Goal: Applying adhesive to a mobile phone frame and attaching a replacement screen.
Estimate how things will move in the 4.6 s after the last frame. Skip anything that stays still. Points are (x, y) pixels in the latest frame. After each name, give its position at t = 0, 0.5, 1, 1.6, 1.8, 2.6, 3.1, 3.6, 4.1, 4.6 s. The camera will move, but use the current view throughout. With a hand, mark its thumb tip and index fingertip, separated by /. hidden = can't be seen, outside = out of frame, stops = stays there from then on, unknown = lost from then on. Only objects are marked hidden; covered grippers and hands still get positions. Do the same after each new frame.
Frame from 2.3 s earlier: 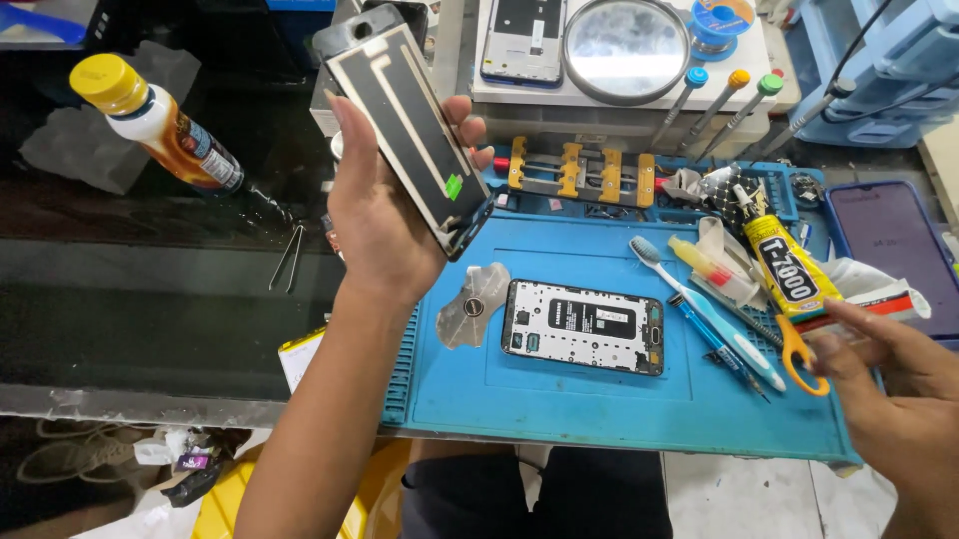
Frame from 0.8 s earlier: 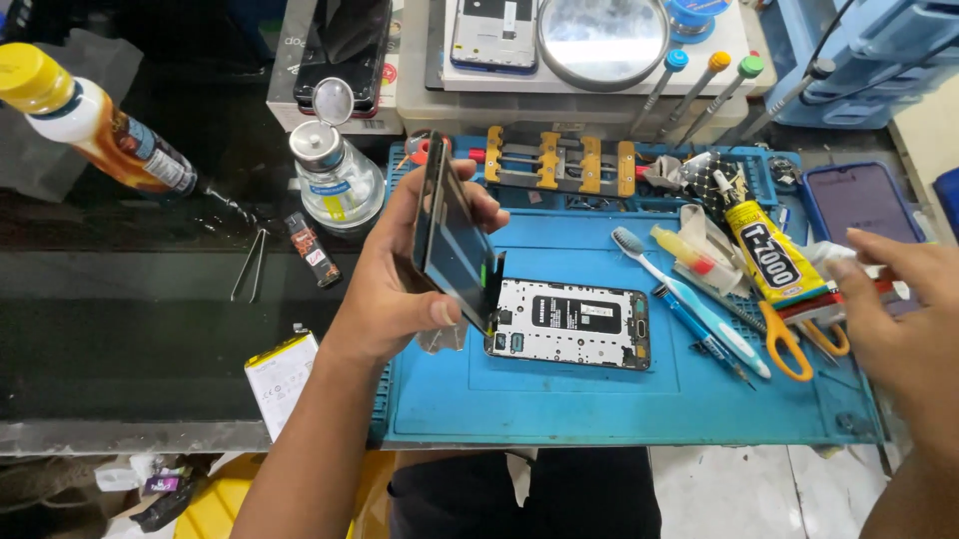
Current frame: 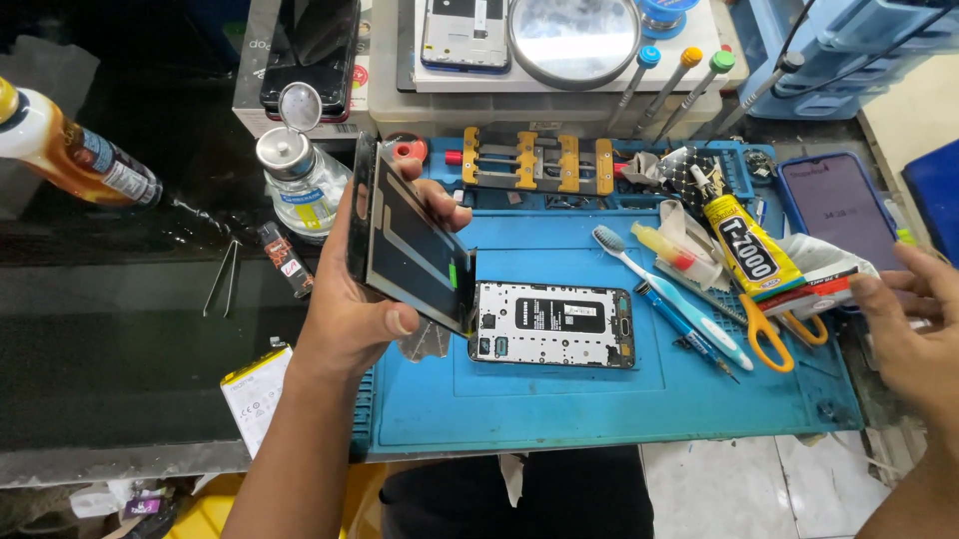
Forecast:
gold replacement phone screen: (411, 240) (387, 204) (388, 286) (415, 296) (419, 298) (404, 301) stops
white glue tube with red stripe: (821, 273) (877, 253) (837, 259) (767, 271) (710, 273) (680, 310) (707, 242) (706, 265) (657, 268) (668, 281)
small white glue cap: hidden (816, 206) (764, 243) (675, 305) (638, 307) (579, 329) (471, 293) (594, 454) (680, 448) (714, 488)
left hand: (408, 316)/(417, 167) (394, 234)/(389, 139) (368, 224)/(359, 278) (409, 268)/(373, 254) (415, 273)/(378, 256) (569, 333)/(549, 353) (473, 308)/(495, 306) (614, 460)/(624, 436) (685, 449)/(702, 426) (713, 486)/(736, 460)
right hand: (859, 281)/(901, 247) (890, 256)/(914, 230) unknown

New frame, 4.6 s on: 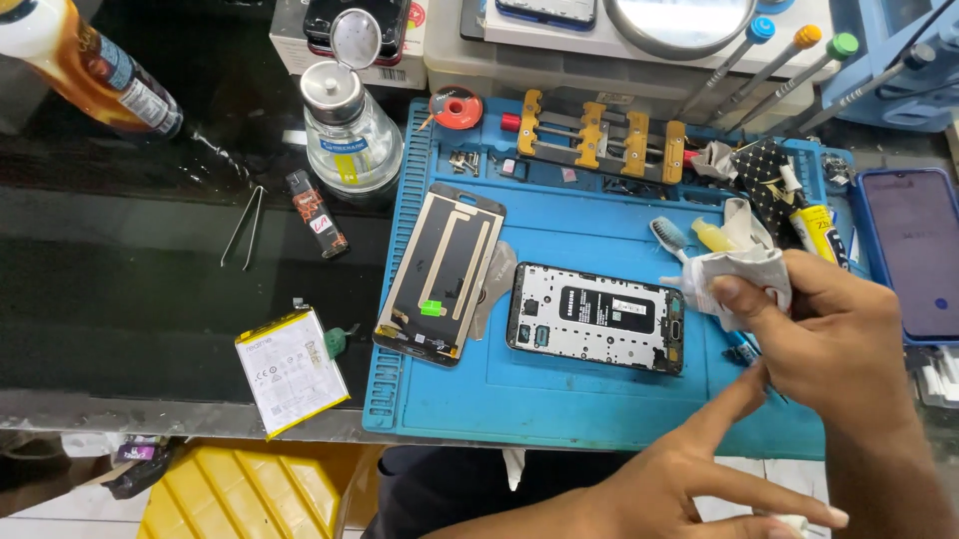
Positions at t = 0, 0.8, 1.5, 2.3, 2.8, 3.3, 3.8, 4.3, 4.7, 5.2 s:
white glue tube with red stripe: (731, 284) (754, 282) (744, 283) (741, 283) (743, 294) (741, 299) (740, 309) (742, 312) (739, 312) (738, 330)
small white glue cap: (791, 524) (805, 530) (802, 523) (800, 526) (798, 530) (797, 531) (795, 537) outside outside outside
left hand: (787, 521)/(824, 499) (794, 526)/(834, 503) (791, 526)/(830, 504) (786, 524)/(826, 505) (782, 524)/(825, 509) (779, 525)/(823, 508) (776, 526)/(824, 509) (776, 532)/(824, 516) (777, 534)/(821, 516) outside/(815, 526)
right hand: (724, 284)/(748, 305) (744, 272)/(749, 297) (736, 274)/(737, 285) (730, 278)/(734, 278) (729, 290)/(729, 275) (728, 295)/(730, 292) (726, 310)/(729, 315) (728, 314)/(741, 332) (726, 311)/(748, 335) (728, 329)/(738, 341)

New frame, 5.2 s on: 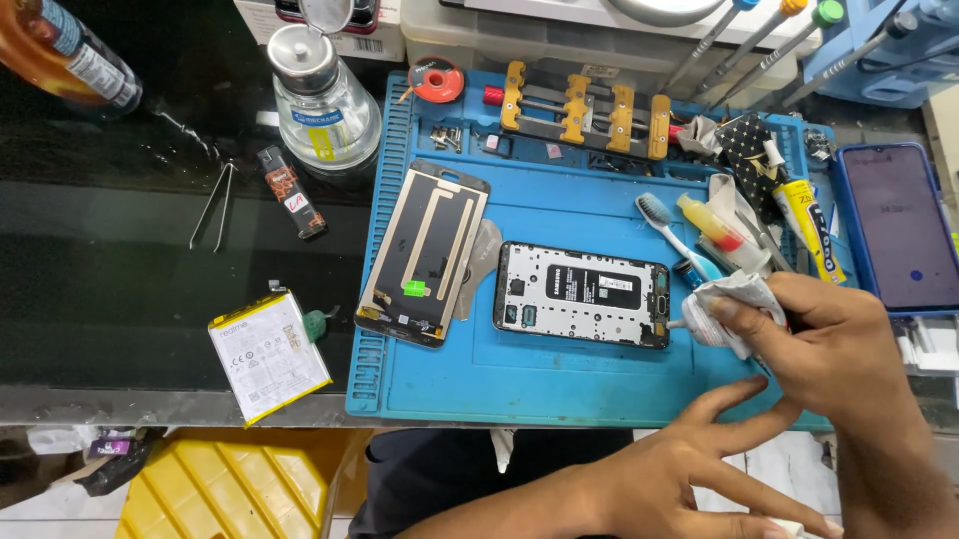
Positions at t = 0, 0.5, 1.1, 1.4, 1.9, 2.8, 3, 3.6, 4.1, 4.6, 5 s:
white glue tube with red stripe: (730, 310) (727, 316) (725, 327) (725, 324) (722, 331) (764, 292) (771, 286) (699, 160) (714, 161) (779, 236) (833, 298)
small white glue cap: (785, 529) (784, 536) hidden hidden hidden (782, 523) (727, 414) (724, 193) (726, 187) outside (894, 267)
left hand: (765, 516)/(808, 501) (762, 522)/(804, 508) (758, 536)/(798, 526) (754, 533)/(794, 520) outside/(789, 531) (775, 525)/(800, 498) (726, 408)/(738, 371) (723, 199)/(725, 185) (717, 193)/(678, 233) unknown
right hand: (719, 309)/(729, 321) (715, 312)/(763, 349) (713, 324)/(773, 362) (711, 320)/(772, 360) (706, 326)/(781, 367) (760, 286)/(763, 270) (796, 293)/(764, 266) (716, 244)/(871, 122) (688, 204)/(679, 157) (916, 189)/(947, 162) (829, 265)/(853, 217)

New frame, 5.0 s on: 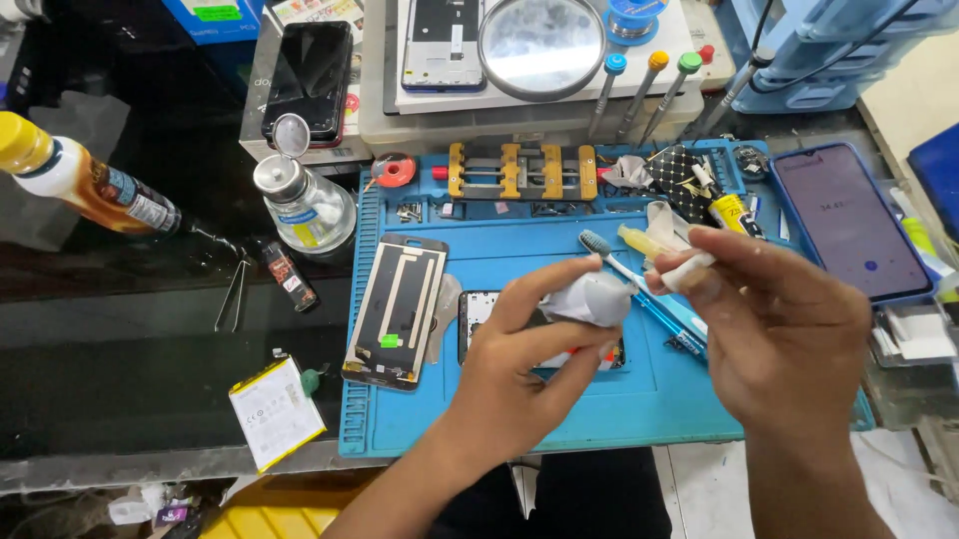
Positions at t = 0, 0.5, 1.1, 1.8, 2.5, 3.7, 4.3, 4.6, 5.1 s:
gold replacement phone screen: (396, 311) (396, 311) (396, 311) (403, 311) (410, 291) (380, 296) (418, 290) (431, 293) (440, 296)
opened Samsung phone frame: (487, 317) (487, 317) (487, 317) (487, 317) (487, 317) (498, 335) (507, 333) stops
white glue tube with red stripe: (587, 304) (594, 321) (580, 302) (796, 193) (705, 214) (685, 225) stops
small white glue cap: (685, 271) (665, 283) (621, 263) (784, 135) (680, 179) (649, 180) stops
left hand: (604, 343)/(617, 342) (610, 358)/(627, 353) (603, 347)/(615, 317) (406, 287)/(353, 242) (439, 299)/(365, 238) (401, 306)/(364, 247) (446, 302)/(402, 244) (457, 306)/(419, 249) (465, 307)/(429, 248)
right hand: (688, 274)/(697, 231) (666, 289)/(672, 254) (603, 380)/(625, 283) (792, 226)/(834, 164) (724, 240)/(762, 176) (510, 345)/(449, 356) (541, 345)/(483, 353) (549, 345)/(485, 352) (531, 353)/(492, 353)

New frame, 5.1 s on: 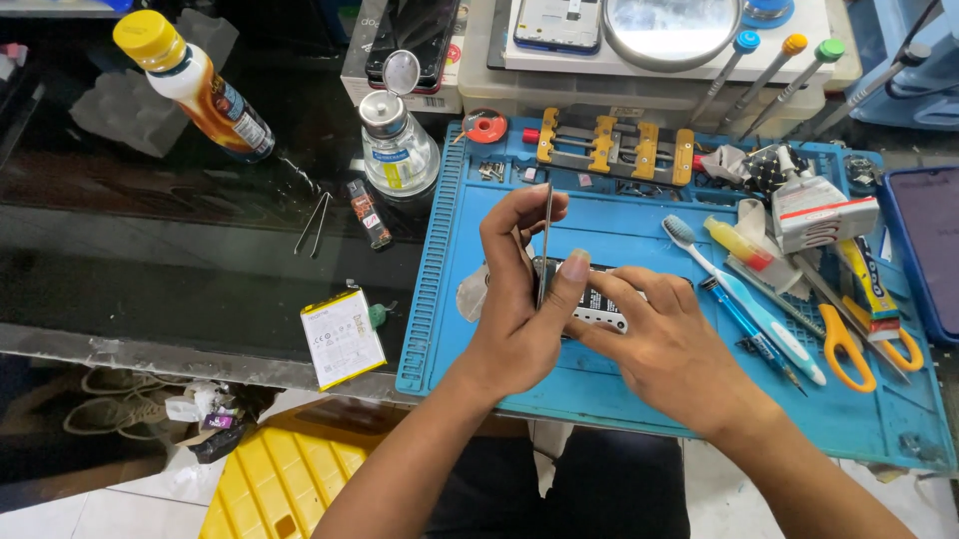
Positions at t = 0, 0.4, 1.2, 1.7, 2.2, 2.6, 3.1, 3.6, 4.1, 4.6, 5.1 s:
gold replacement phone screen: (545, 247) (556, 248) (580, 254) (623, 296) (613, 308) (607, 308) (614, 310) (608, 310) (608, 310) (601, 307) (600, 307)
opened Samsung phone frame: (593, 301) (594, 304) (601, 295) (645, 332) (613, 314) (607, 313) (614, 315) (608, 315) (608, 315) (600, 312) (600, 312)
left hand: (575, 260)/(546, 196) (584, 264)/(558, 201) (606, 267)/(588, 204) (677, 330)/(703, 247) (680, 368)/(695, 286) (678, 388)/(690, 287) (594, 323)/(574, 264) (533, 345)/(529, 306) (538, 347)/(528, 305) (598, 370)/(573, 293) (594, 366)/(571, 292)
right hand: (603, 328)/(565, 321) (601, 325)/(576, 329) (626, 337)/(580, 340) (767, 253)/(718, 229) (720, 288)/(686, 263) (734, 294)/(724, 254) (734, 332)/(730, 274) (698, 373)/(705, 327) (709, 378)/(688, 331) (605, 374)/(605, 293) (605, 372)/(602, 289)

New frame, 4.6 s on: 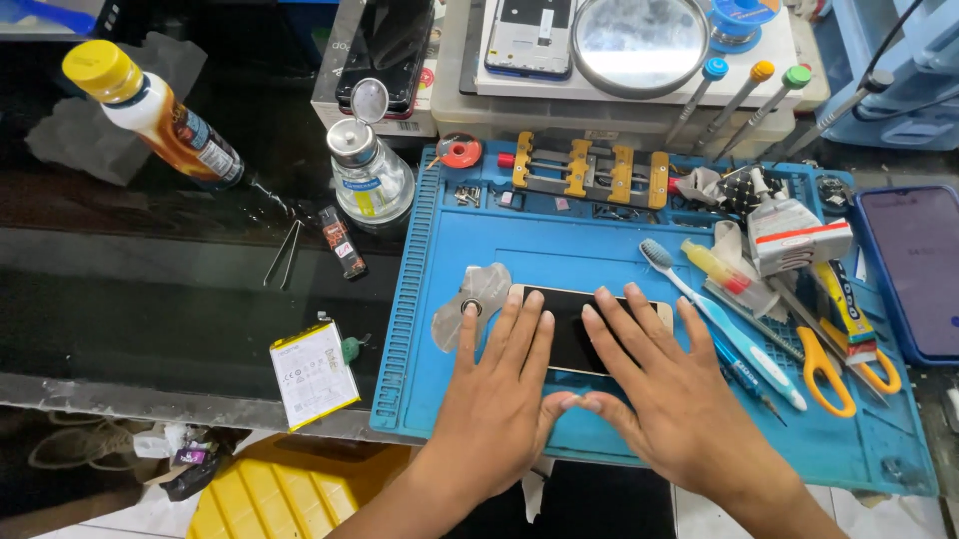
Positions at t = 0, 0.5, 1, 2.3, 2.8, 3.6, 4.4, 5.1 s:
gold replacement phone screen: (581, 331) (581, 330) (592, 340) (614, 356) (614, 357) (652, 365) (640, 377) (635, 366)
opened Samsung phone frame: (581, 335) (581, 335) (592, 340) (614, 348) (614, 349) (652, 360) (640, 372) (635, 362)
left hand: (580, 395)/(553, 316) (576, 392)/(551, 315) (563, 341)/(537, 297) (594, 359)/(585, 311) (596, 343)/(587, 329) (683, 332)/(686, 312) (666, 330)/(664, 307) (640, 323)/(627, 304)
right hand: (587, 400)/(585, 317) (587, 397)/(582, 312) (599, 360)/(597, 288) (657, 362)/(651, 323) (653, 357)/(652, 328) (670, 349)/(671, 341) (654, 349)/(643, 324) (644, 367)/(638, 330)

